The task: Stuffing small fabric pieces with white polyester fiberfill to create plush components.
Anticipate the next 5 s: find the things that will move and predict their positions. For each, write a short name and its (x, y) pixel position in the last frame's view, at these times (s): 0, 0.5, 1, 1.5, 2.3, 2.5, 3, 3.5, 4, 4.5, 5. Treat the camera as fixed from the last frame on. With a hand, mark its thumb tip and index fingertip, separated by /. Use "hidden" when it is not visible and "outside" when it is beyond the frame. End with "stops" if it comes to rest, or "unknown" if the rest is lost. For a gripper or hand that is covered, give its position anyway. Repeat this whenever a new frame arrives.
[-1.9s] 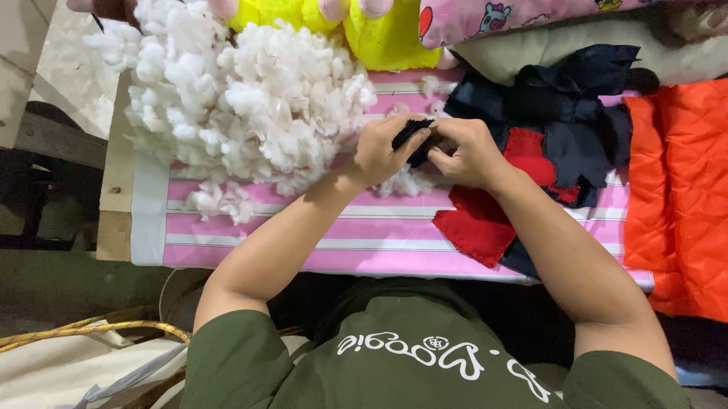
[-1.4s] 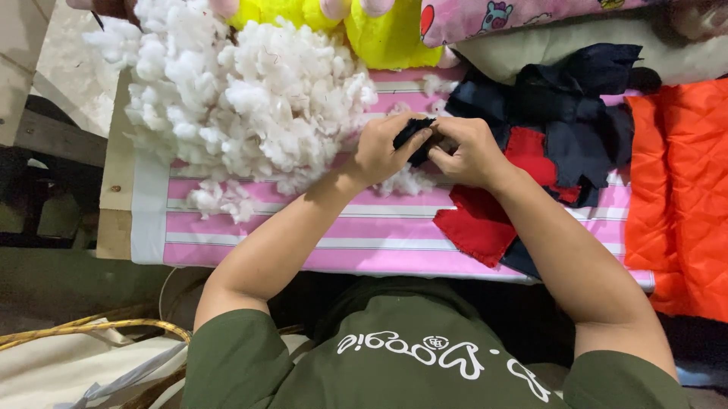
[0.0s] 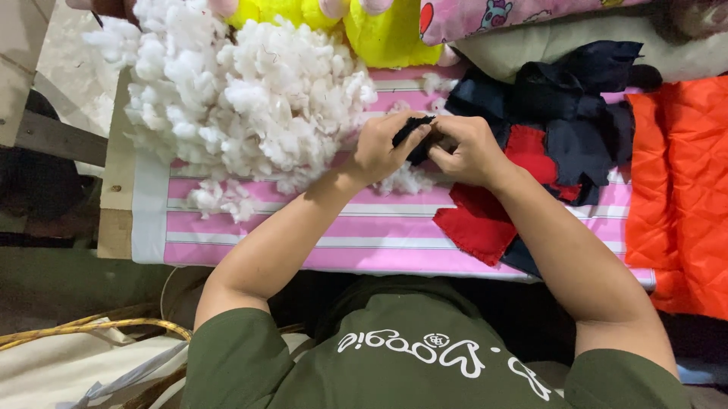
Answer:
small dark navy fabric piece: (415, 137) (416, 138) (415, 137) (415, 134) (415, 116) (402, 100) (425, 118) (427, 118) (426, 121) stops
small white fiberfill tuft: hidden hidden hidden hidden hidden (471, 120) (480, 107) (481, 118) (462, 97) (438, 102) (439, 104)
left hand: (427, 126)/(428, 117) (427, 126)/(431, 120) (428, 127)/(429, 118) (426, 120)/(427, 110) (427, 125)/(415, 103) (409, 108)/(394, 87) (416, 119)/(430, 91) (418, 121)/(432, 102) (420, 121)/(431, 101) (421, 126)/(433, 100) (423, 127)/(436, 102)
right hand: (434, 144)/(428, 141) (429, 147)/(429, 142) (430, 146)/(430, 141) (438, 135)/(429, 130) (450, 111)/(453, 109) (440, 105)/(453, 106) (480, 105)/(465, 103) (456, 95)/(453, 103) (471, 104)/(471, 85) (452, 106)/(442, 99) (439, 115)/(436, 110)

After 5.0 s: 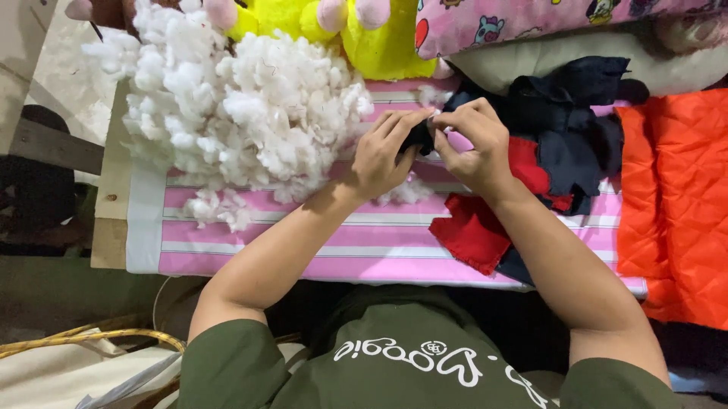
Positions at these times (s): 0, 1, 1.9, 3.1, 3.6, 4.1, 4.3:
right hand: (435, 126)/(432, 122) (432, 129)/(429, 120) (433, 134)/(432, 126) (435, 141)/(431, 136) (437, 133)/(426, 126) (431, 138)/(426, 135) (430, 138)/(426, 136)

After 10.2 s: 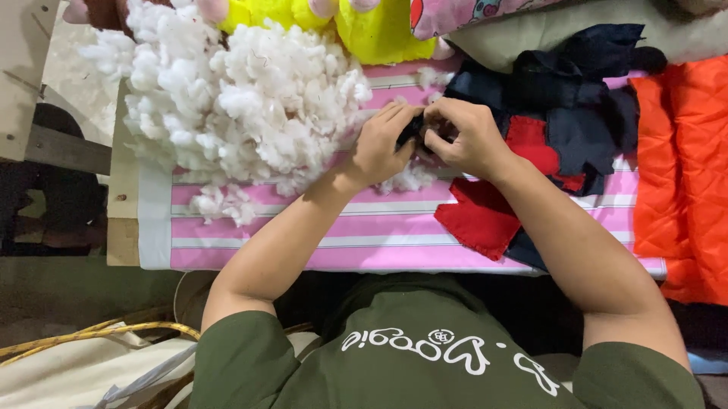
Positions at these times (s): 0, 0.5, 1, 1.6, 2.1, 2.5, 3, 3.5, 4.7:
small dark navy fabric piece: (411, 131) (420, 128) (416, 123) (416, 137) (417, 138) (409, 139) (415, 138) (410, 140) (427, 121)
small white fiberfill tuft: hidden (437, 106) (433, 101) (427, 119) (425, 118) (419, 123) (418, 114) (418, 113) (397, 105)
left hand: (415, 138)/(425, 112) (423, 132)/(425, 106) (414, 123)/(425, 96) (421, 124)/(428, 110) (423, 120)/(426, 118) (418, 124)/(423, 114) (425, 119)/(429, 104) (414, 115)/(418, 114) (402, 107)/(394, 111)
right hand: (421, 129)/(423, 124) (442, 97)/(437, 89) (442, 104)/(432, 96) (434, 115)/(427, 109) (430, 112)/(428, 111) (420, 123)/(417, 121) (432, 116)/(423, 118) (421, 123)/(420, 104) (430, 120)/(424, 116)

